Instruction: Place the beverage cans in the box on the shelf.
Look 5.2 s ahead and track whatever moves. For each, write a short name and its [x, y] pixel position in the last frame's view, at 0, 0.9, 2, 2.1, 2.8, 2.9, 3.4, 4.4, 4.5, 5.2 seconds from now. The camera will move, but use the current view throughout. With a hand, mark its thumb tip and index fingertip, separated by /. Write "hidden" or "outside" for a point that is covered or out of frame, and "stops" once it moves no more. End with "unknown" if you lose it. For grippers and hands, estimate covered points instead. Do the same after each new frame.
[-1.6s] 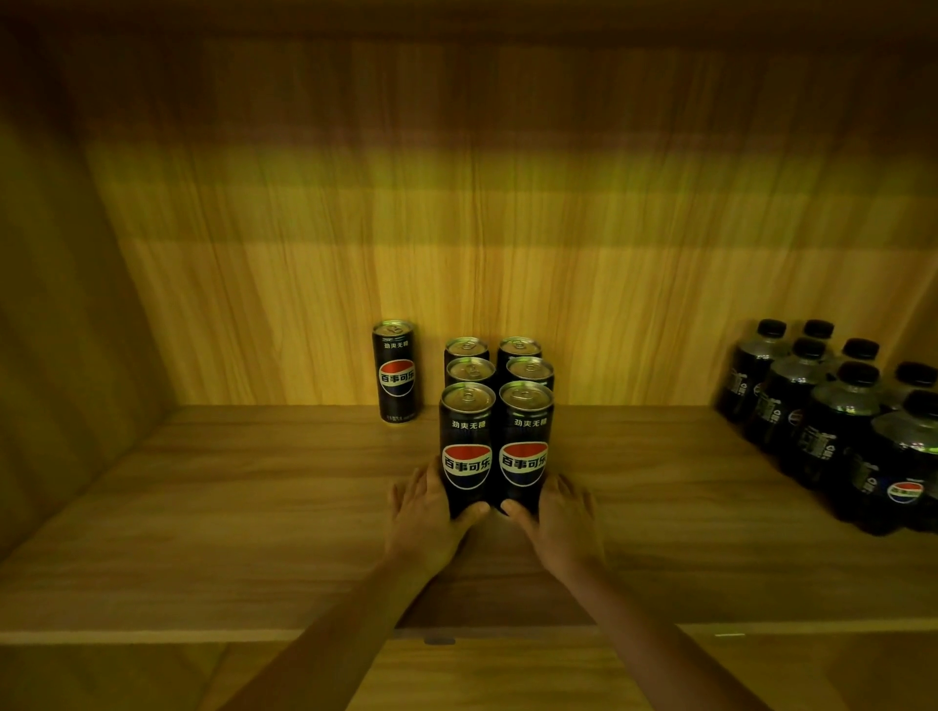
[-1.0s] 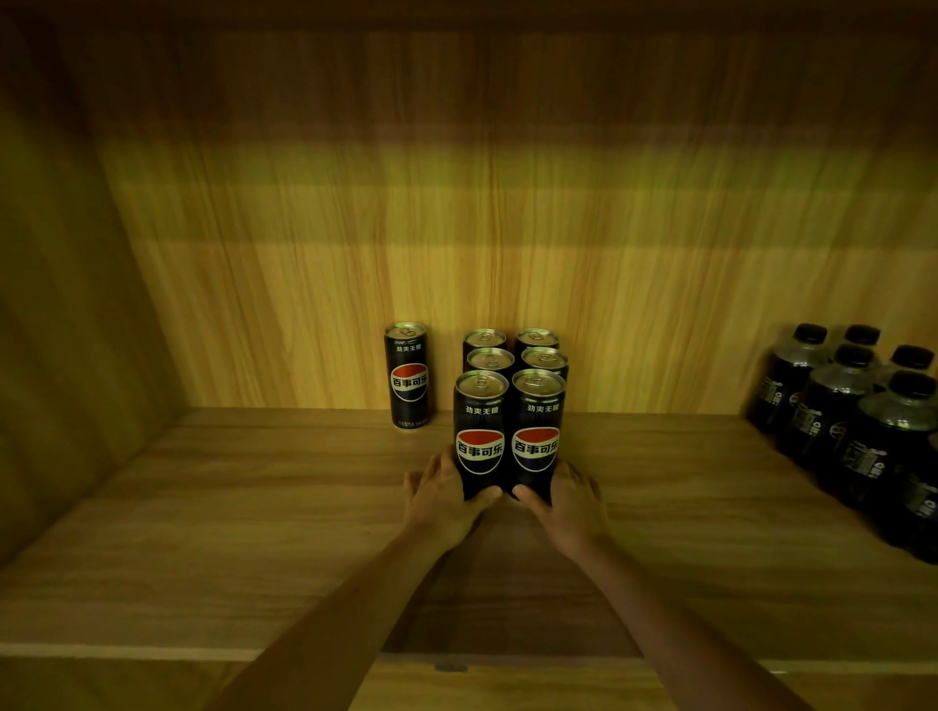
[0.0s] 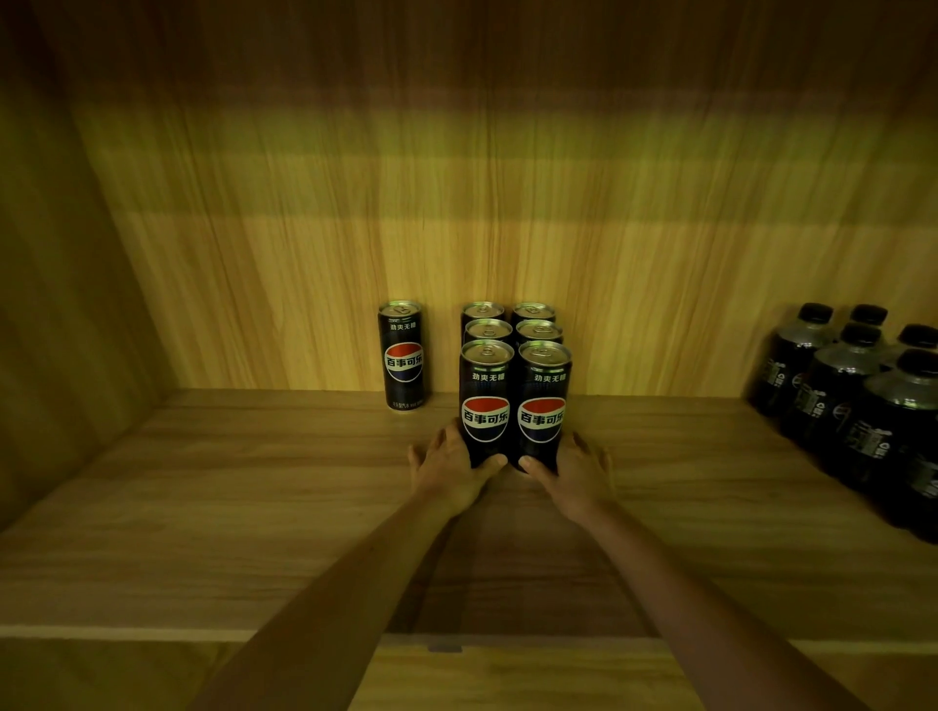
black Pepsi can: [485, 402] [485, 372] stops
black Pepsi can: [541, 402] [542, 371] stops
left hand: [505, 450]/[459, 411] outside/[183, 545] outside outside outside outside outside outside outside unknown
right hand: [520, 453]/[544, 426] [326, 657]/[377, 493] outside outside outside outside outside outside outside unknown

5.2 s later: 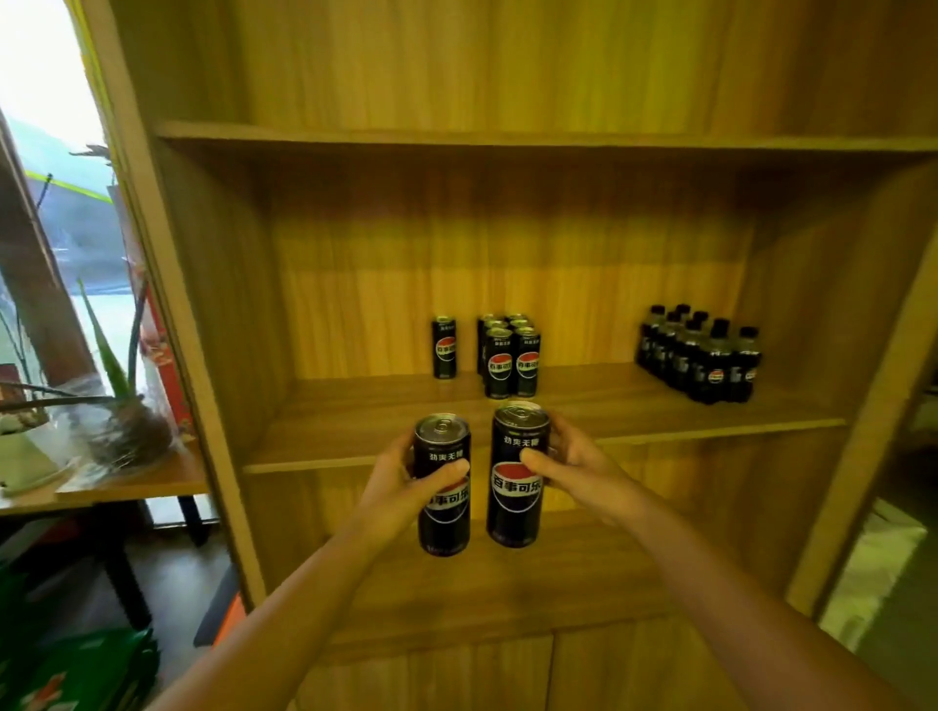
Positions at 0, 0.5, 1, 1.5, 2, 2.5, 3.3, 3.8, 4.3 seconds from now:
black Pepsi can: [443, 484] [517, 384] [512, 369] [512, 369] [504, 382] [502, 381] [502, 365] stops
black Pepsi can: [517, 475] [555, 377] [541, 367] [539, 369] [535, 376] [532, 375] [532, 365] stops
left hand: [471, 462]/[448, 419] [529, 376]/[509, 350] [525, 363]/[510, 344] [525, 361]/[507, 342] [522, 407]/[485, 397] [511, 400]/[478, 388] [443, 395]/[406, 362] [352, 468]/[306, 425] [326, 697]/[290, 639]
right hand: [519, 452]/[524, 404] [551, 366]/[550, 339] [535, 360]/[542, 339] [533, 363]/[539, 343] [534, 388]/[542, 392] [531, 382]/[547, 388] [476, 379]/[481, 339] [397, 461]/[405, 404] [373, 687]/[390, 616]

